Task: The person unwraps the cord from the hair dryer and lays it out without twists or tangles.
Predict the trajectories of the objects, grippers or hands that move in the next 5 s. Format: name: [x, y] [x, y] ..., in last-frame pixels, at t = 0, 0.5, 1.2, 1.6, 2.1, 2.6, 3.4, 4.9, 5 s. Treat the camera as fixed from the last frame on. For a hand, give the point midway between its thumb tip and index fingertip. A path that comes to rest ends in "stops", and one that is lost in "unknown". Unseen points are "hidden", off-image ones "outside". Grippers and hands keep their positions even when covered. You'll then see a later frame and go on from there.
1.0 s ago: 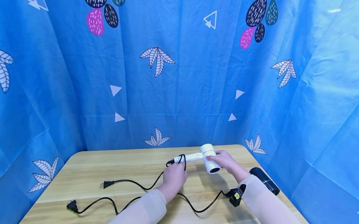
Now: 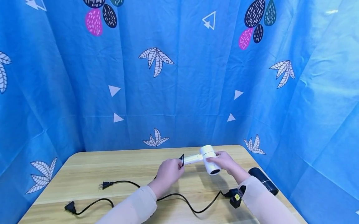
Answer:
left hand: [180, 170] [176, 166] [171, 164] [168, 165] [164, 169] [163, 170] [153, 173] [148, 157] [147, 156]

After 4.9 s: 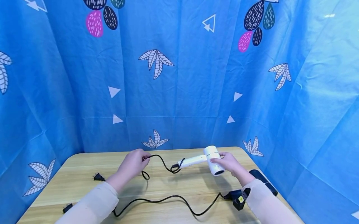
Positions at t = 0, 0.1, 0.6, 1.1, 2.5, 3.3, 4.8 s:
white hair dryer with black cord: [206, 158] [206, 158] [206, 160] [206, 160] [217, 159] [221, 158] [228, 163]
left hand: [148, 159] [147, 157] [142, 151] [138, 150] [129, 155] [125, 158] [123, 171]
right hand: [212, 159] [212, 160] [212, 160] [212, 161] [224, 159] [226, 159] [234, 164]

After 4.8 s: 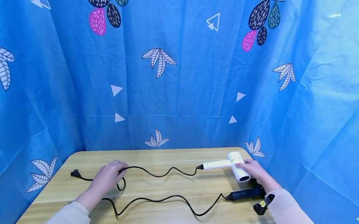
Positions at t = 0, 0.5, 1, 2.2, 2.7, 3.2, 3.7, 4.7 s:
white hair dryer with black cord: [231, 164] [231, 167] [230, 170] stops
left hand: [124, 170] [130, 173] [134, 177] [133, 176] [130, 180] [127, 183] [128, 184] [126, 185]
right hand: [237, 165] [236, 169] [235, 171] [234, 173] [234, 170] stops

